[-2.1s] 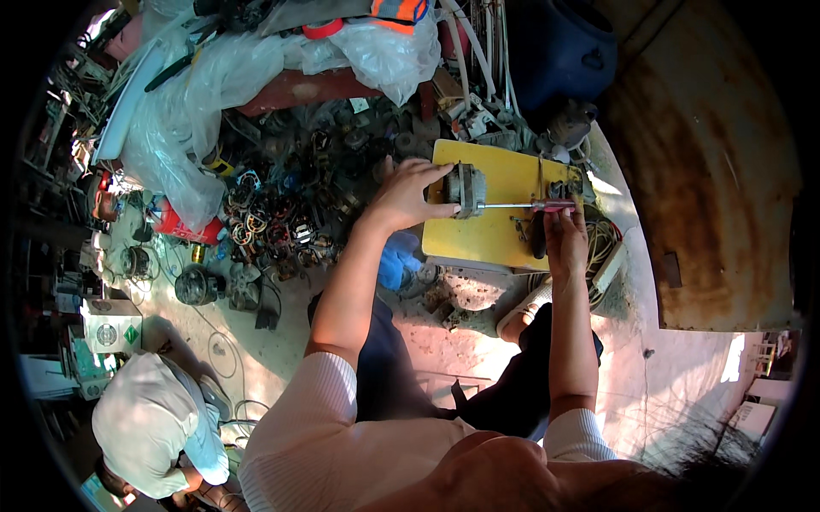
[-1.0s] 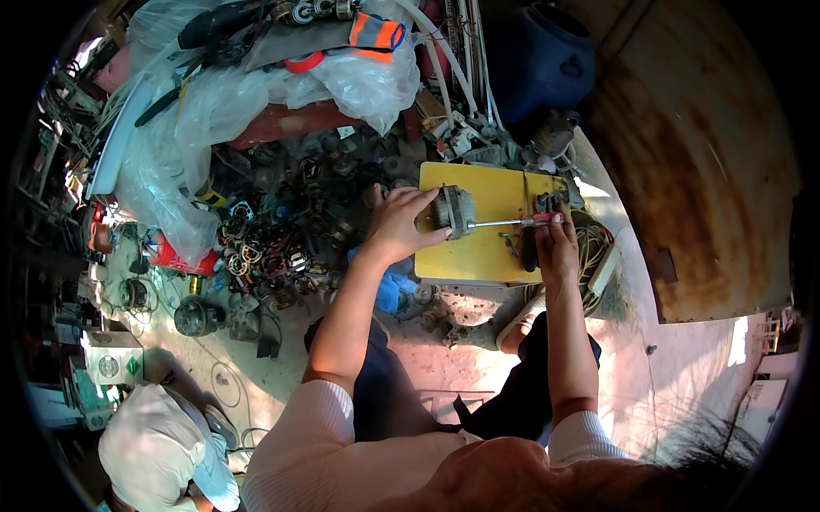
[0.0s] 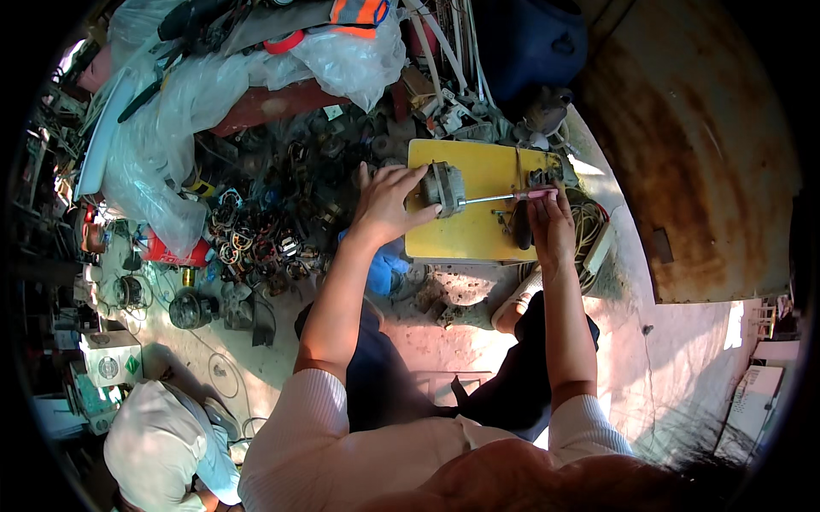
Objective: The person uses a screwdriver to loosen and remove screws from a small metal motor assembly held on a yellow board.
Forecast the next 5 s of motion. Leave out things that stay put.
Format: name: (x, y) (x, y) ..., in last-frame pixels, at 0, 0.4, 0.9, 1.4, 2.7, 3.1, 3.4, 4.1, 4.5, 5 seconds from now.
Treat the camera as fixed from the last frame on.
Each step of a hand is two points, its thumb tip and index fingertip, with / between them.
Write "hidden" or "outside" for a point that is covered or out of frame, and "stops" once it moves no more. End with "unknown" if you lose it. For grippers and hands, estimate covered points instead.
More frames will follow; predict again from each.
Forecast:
red-handled screwdriver: (510, 197) (510, 195) (514, 193) (519, 195) (508, 195) (506, 199) (505, 200) (503, 200) (530, 187) (475, 214)
right hand: (552, 193)/(552, 181) (556, 190)/(553, 179) (558, 190)/(556, 179) (557, 190)/(556, 179) (552, 192)/(549, 183) (551, 194)/(547, 186) (548, 196)/(545, 188) (542, 196)/(540, 188) (562, 194)/(564, 185) (475, 227)/(481, 218)

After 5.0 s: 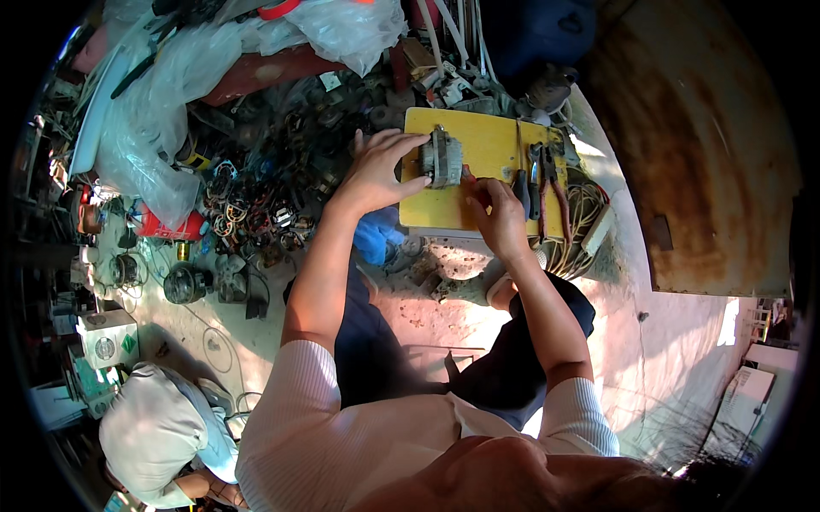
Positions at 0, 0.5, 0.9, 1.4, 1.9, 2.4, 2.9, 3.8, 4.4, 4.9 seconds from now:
red-handled screwdriver: (473, 186) (465, 167) stops
right hand: (472, 199)/(479, 189) (455, 203)/(468, 194) (463, 192)/(464, 175) (463, 182)/(461, 172) stops

